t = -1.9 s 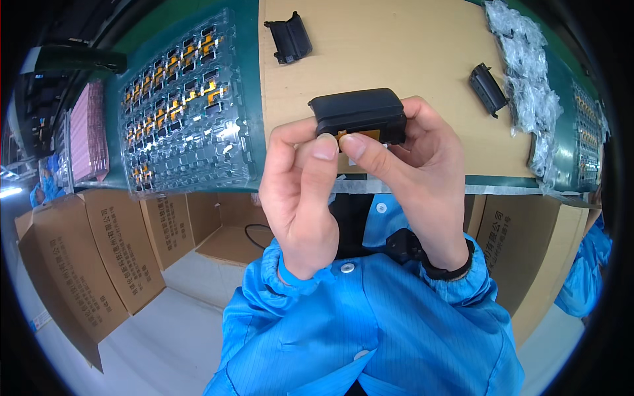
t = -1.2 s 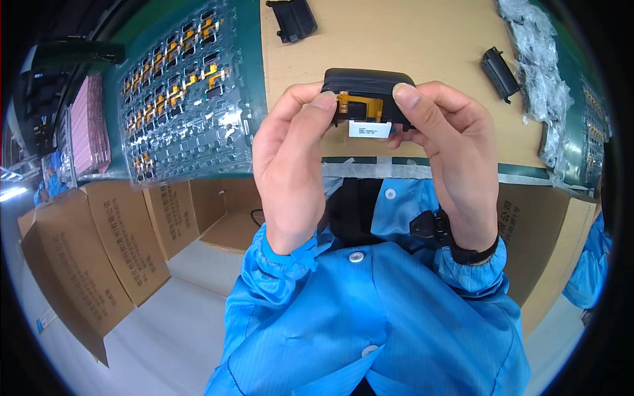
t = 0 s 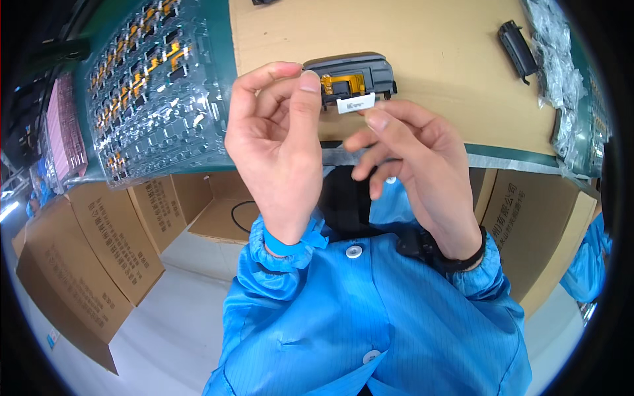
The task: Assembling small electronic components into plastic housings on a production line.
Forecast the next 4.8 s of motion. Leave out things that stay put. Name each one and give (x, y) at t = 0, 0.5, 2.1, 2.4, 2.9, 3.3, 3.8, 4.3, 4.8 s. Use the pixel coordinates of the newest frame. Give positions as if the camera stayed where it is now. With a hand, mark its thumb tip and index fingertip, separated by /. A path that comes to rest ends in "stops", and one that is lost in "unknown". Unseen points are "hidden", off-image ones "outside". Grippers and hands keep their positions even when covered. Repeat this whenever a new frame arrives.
black plastic housing: (352, 76) (346, 72) (346, 72) (361, 82) (369, 88) (380, 90) (368, 95) (371, 66) outside
small display module with orange flex cable: (352, 95) (352, 101) (354, 98) (365, 107) (373, 115) (380, 105) (374, 104) (374, 86) outside
left hand: (308, 79)/(293, 69) (334, 105)/(325, 97) (253, 162)/(246, 150) (337, 91)/(329, 68) (325, 110)/(332, 72) (350, 117)/(331, 64) (345, 104)/(315, 54) (361, 83)/(304, 46) (302, 167)/(286, 126)
right hand: (380, 113)/(362, 119) (373, 117)/(367, 115) (403, 117)/(408, 111) (407, 126)/(401, 110) (403, 136)/(404, 112) (415, 114)/(423, 96) (409, 99)/(389, 92) (396, 70)/(388, 78) unknown

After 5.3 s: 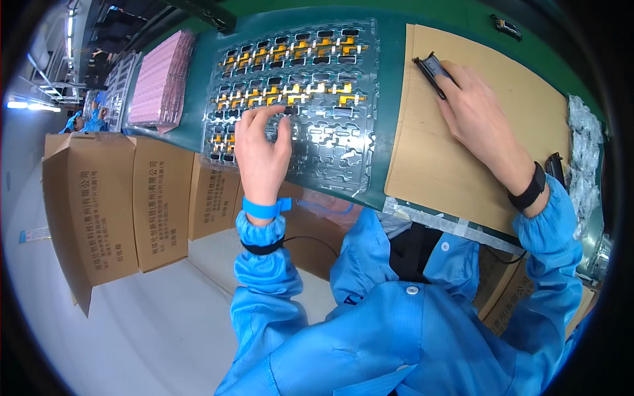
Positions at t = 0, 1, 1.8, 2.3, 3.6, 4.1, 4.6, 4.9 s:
black plastic housing: (436, 75) (458, 165) (458, 165) (458, 165) (459, 161) (492, 170) (488, 171) (493, 177)
small display module with orange flex cable: (288, 109) (422, 190) (441, 203) (445, 246) (487, 223) (493, 209) (484, 208) (487, 212)
left hand: (284, 123)/(279, 115) (412, 208)/(421, 203) (428, 203)/(432, 189) (312, 221)/(307, 221) (461, 176)/(475, 150) (475, 190)/(474, 159) (469, 194)/(472, 160) (473, 200)/(479, 165)
right hand: (443, 100)/(444, 76) (429, 178)/(416, 187) (452, 194)/(440, 208) (450, 241)/(449, 241) (499, 213)/(490, 217) (503, 193)/(488, 197) (492, 192)/(479, 197) (495, 198)/(486, 200)

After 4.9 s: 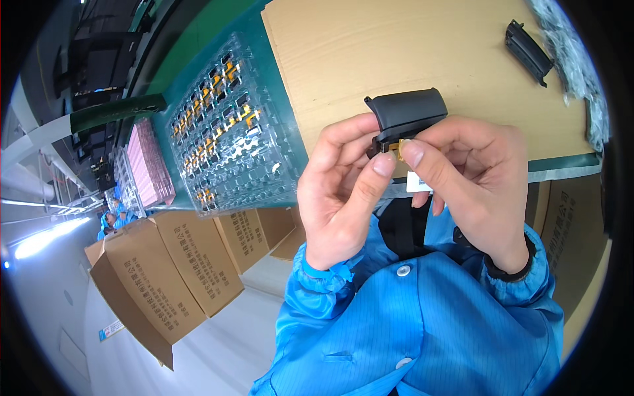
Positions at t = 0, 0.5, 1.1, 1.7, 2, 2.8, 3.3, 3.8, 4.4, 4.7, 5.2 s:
black plastic housing: (406, 117) (386, 111) (391, 109) (391, 113) (388, 116) (389, 132) (381, 126) stops
small display module with orange flex cable: (413, 169) (396, 153) (412, 131) (403, 139) (400, 145) (398, 151) (397, 153) (393, 150) (405, 145) (400, 144) (409, 140)
left hand: (386, 163)/(373, 114) (367, 160)/(351, 122) (374, 162)/(349, 126) (349, 128)/(352, 112) (360, 126)/(352, 123) (354, 136)/(340, 126) (374, 154)/(366, 151) (372, 162)/(367, 156) (387, 157)/(387, 152) (303, 220)/(300, 219) (310, 216)/(306, 213)
right hand: (413, 147)/(409, 153) (407, 155)/(412, 157) (387, 145)/(394, 108) (439, 103)/(415, 109) (438, 112)/(411, 113) (423, 139)/(410, 146) (403, 164)/(397, 169) (400, 158)/(398, 168) (406, 160)/(407, 164) (407, 158)/(409, 164) (435, 150)/(445, 167)

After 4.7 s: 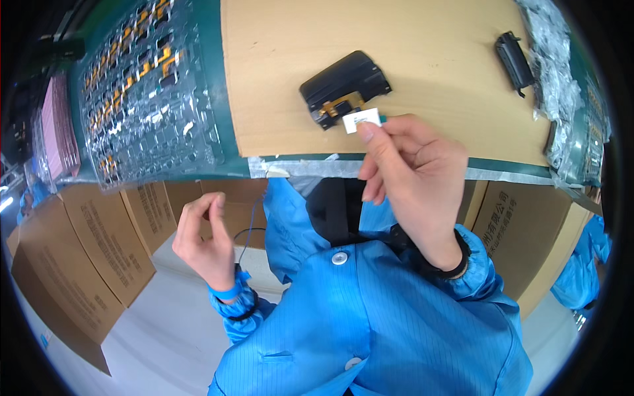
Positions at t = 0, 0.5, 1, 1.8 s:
black plastic housing: (345, 87) (345, 87) (383, 133) (365, 113)
small display module with orange flex cable: (358, 115) (369, 112) (368, 155) (371, 146)
left hand: (219, 197)/(215, 196) (229, 193)/(223, 188) (344, 113)/(340, 92) (323, 146)/(308, 99)
right hand: (366, 133)/(365, 141) (403, 130)/(407, 151) (398, 155)/(391, 152) (397, 158)/(408, 137)

